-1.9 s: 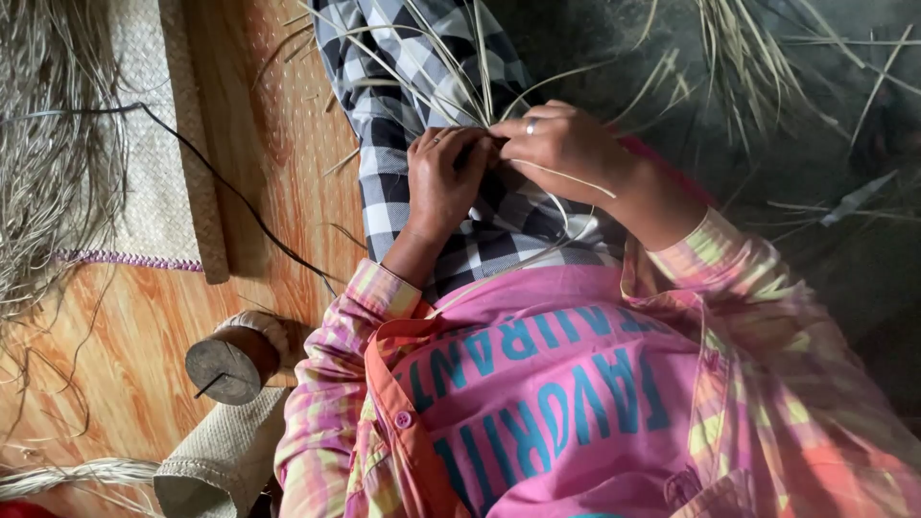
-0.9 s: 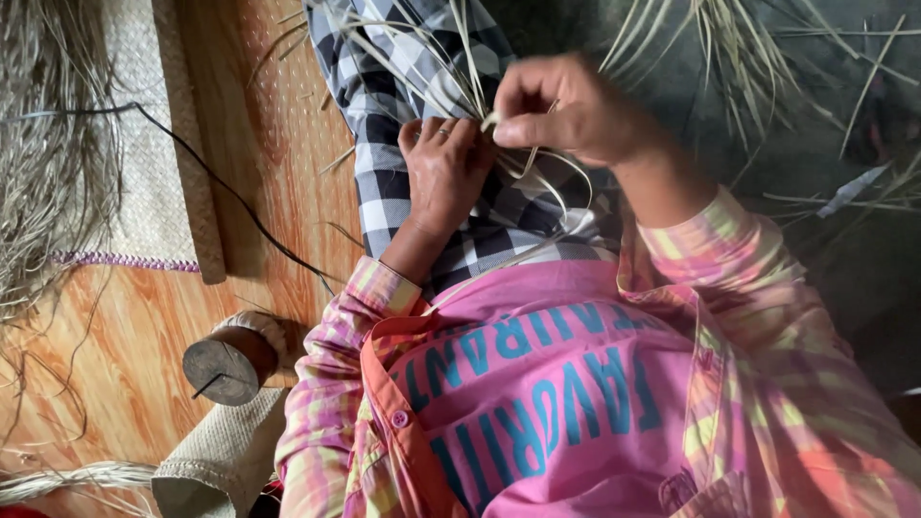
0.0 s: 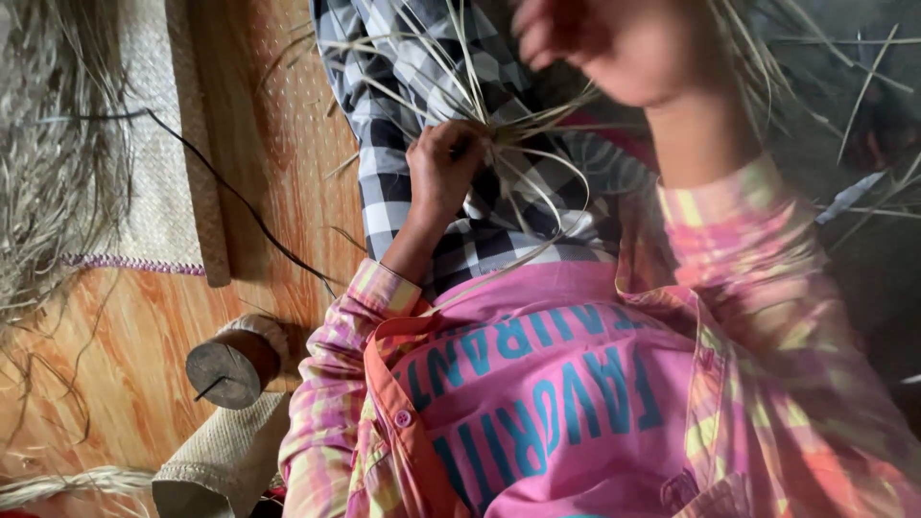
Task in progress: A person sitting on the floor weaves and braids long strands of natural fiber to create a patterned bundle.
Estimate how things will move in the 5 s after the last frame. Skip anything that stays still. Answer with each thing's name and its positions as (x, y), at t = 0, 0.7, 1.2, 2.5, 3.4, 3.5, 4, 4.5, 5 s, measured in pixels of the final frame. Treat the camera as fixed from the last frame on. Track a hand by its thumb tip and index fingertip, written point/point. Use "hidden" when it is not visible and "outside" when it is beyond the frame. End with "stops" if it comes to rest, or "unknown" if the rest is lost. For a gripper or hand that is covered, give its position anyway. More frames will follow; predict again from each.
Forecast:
braided bundle of pale fiber strands: (488, 134) (482, 141) (482, 138) (483, 139) (486, 142) (486, 141) (489, 139) (480, 139) (472, 107)
left hand: (483, 143)/(483, 132) (482, 144)/(478, 131) (477, 153)/(479, 137) (476, 144)/(479, 135) (482, 154)/(480, 144) (483, 156)/(480, 144) (483, 149)/(477, 139) (477, 146)/(471, 143) (455, 137)/(430, 128)

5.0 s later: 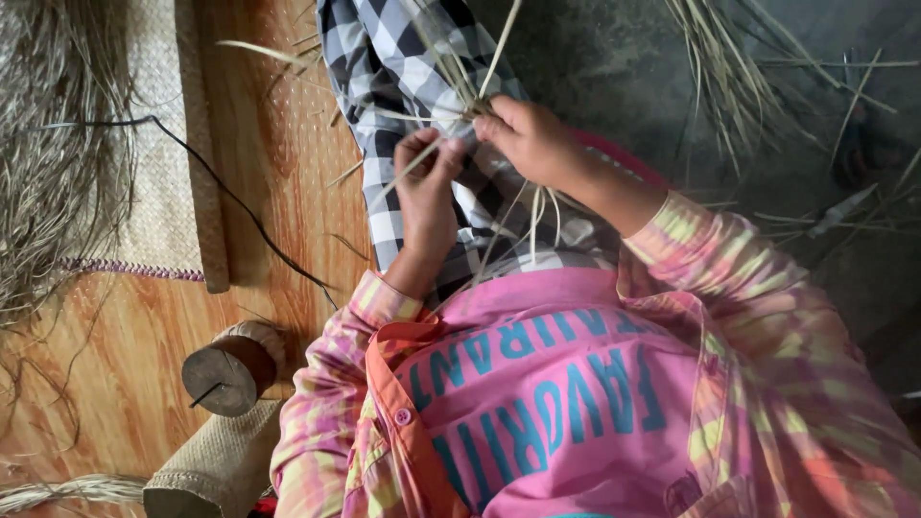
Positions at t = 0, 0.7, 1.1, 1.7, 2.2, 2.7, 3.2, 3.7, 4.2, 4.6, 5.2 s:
braided bundle of pale fiber strands: (476, 111) (489, 146) (480, 131) (475, 128) (472, 138) (470, 135) (484, 148) (529, 143) (513, 156) (455, 147) (455, 146)
left hand: (459, 139)/(435, 131) (204, 69)/(109, 75) (454, 134)/(448, 121) (439, 152)/(425, 131) (442, 132)/(437, 136) (462, 150)/(454, 116) (446, 154)/(450, 153) (450, 141)/(451, 143) (461, 140)/(457, 138) (456, 153)/(449, 155) (457, 154)/(433, 153)
right hand: (468, 124)/(490, 145) (495, 153)/(505, 170) (486, 145)/(483, 132) (474, 137)/(488, 157) (473, 143)/(490, 166) (479, 150)/(482, 157) (526, 151)/(512, 153) (535, 147)/(544, 167) (527, 162)/(533, 180) (635, 30)/(638, 38) outside

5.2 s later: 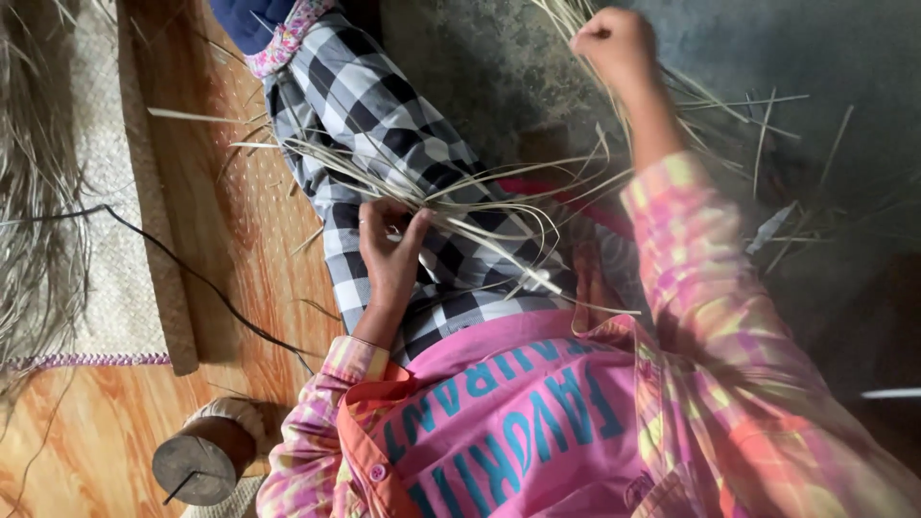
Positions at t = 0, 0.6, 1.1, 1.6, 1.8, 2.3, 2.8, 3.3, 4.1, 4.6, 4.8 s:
braided bundle of pale fiber strands: (424, 206) (438, 217) (442, 197) (442, 197) (442, 197) (442, 197) (444, 185) (427, 191) (430, 198) (435, 192) (437, 192)
single pale fiber strand: (587, 35) (483, 110) (455, 204) (409, 247) (392, 245) (396, 225) hidden hidden hidden hidden hidden
left hand: (427, 214)/(403, 214) (464, 223)/(472, 210) (437, 208)/(441, 199) (346, 163)/(366, 149) (276, 153)/(294, 142) (223, 148)/(238, 124) (239, 173)/(166, 172) (421, 188)/(416, 195) (424, 207)/(422, 203) (428, 205)/(426, 193) (432, 204)/(428, 197)
right hand: (580, 45)/(585, 42) (583, 152)/(577, 154) (477, 211)/(480, 208) (456, 288)/(457, 284) (474, 291)/(474, 291) (514, 289)/(502, 292) (457, 181)/(455, 180) (436, 192)/(435, 183) (441, 192)/(438, 188) (447, 231)/(429, 158) (485, 188)/(487, 174)

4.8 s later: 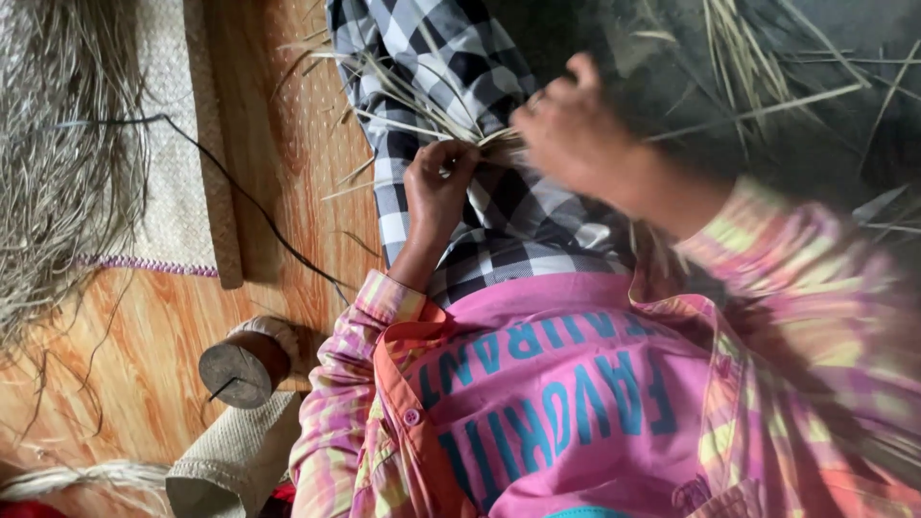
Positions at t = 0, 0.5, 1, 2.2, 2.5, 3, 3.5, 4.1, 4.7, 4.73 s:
braided bundle of pale fiber strands: (479, 145) (478, 150) (482, 144) (494, 147) (498, 141) (494, 141) (493, 138) (498, 144) (493, 154) (493, 153)
left hand: (473, 159)/(469, 151) (477, 165)/(477, 147) (478, 153)/(474, 150) (482, 161)/(484, 147) (487, 152)/(489, 143) stops
right hand: (531, 143)/(534, 127) (547, 147)/(487, 154) (533, 226)/(524, 225) (503, 139)/(504, 135) (512, 142)/(507, 139) (499, 147)/(502, 145) (519, 151)/(517, 149) (514, 97)/(503, 92) (505, 151)/(496, 153) (503, 151)/(495, 152)

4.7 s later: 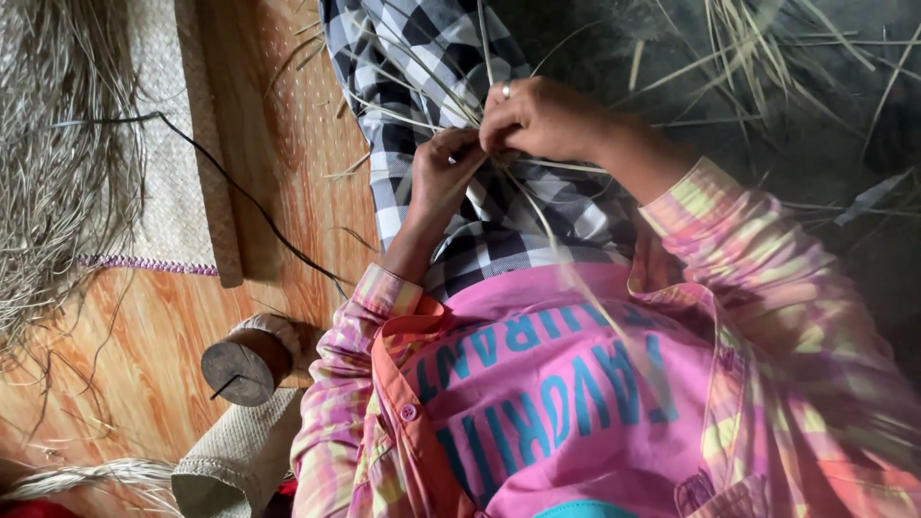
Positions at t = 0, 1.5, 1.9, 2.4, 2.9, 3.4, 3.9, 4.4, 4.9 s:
braided bundle of pale fiber strands: (489, 147) (496, 143) (491, 147) (499, 147) (486, 135) (490, 139) (495, 120) (472, 167) (484, 158)
left hand: (487, 151)/(484, 141) (489, 145)/(485, 141) (497, 164)/(497, 151) (492, 158)/(491, 148) (488, 147)/(482, 142) (488, 149)/(483, 143) (429, 123)/(425, 121) (485, 113)/(473, 57) (294, 88)/(196, 100)
right hand: (499, 144)/(491, 146) (508, 160)/(520, 155) (473, 116)/(476, 114) (518, 139)/(526, 141) (565, 57)/(545, 47) (506, 116)/(505, 113) (481, 155)/(499, 154) (492, 186)/(494, 200) (494, 173)/(505, 188)

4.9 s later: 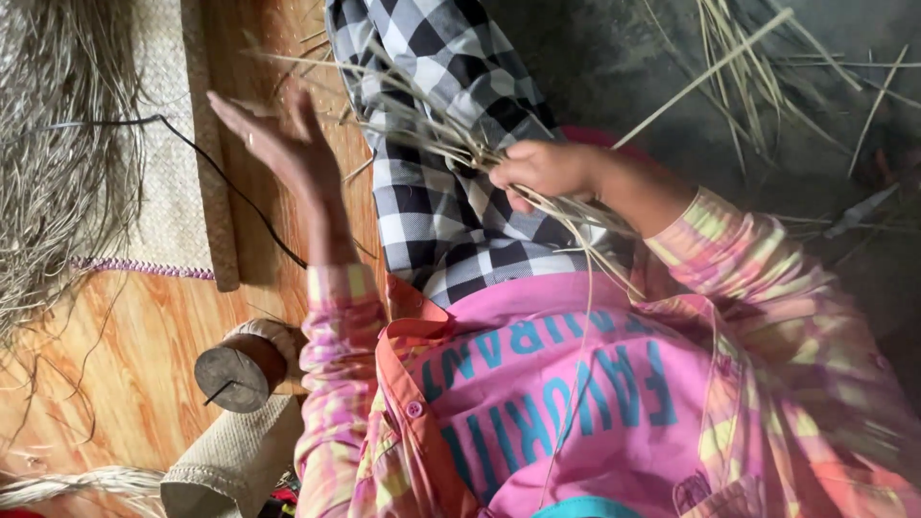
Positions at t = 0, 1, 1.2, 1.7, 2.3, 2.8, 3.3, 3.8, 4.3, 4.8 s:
braided bundle of pale fiber strands: (492, 161) (475, 156) (476, 136) (484, 145) (484, 145) (484, 145) (484, 145) (484, 145) (491, 141) (496, 140)
single pale fiber strand: hidden hidden outside (549, 45) (427, 155) (424, 151) (533, 135) hidden hidden hidden
left hand: (307, 88)/(211, 95) (474, 171)/(467, 159) (462, 169)/(435, 152) (506, 87)/(541, 81) (302, 57)/(328, 28) (416, 95)/(285, 59) (526, 137)/(526, 131) (471, 121)/(487, 124) (334, 98)/(337, 124) (490, 134)/(481, 134)
right hand: (500, 177)/(510, 192) outside (624, 7)/(635, 8) (511, 179)/(508, 176) (521, 226)/(503, 205) (545, 141)/(537, 122) (533, 126)/(544, 120) (532, 103)/(522, 100) (527, 136)/(527, 134) (511, 183)/(512, 178)

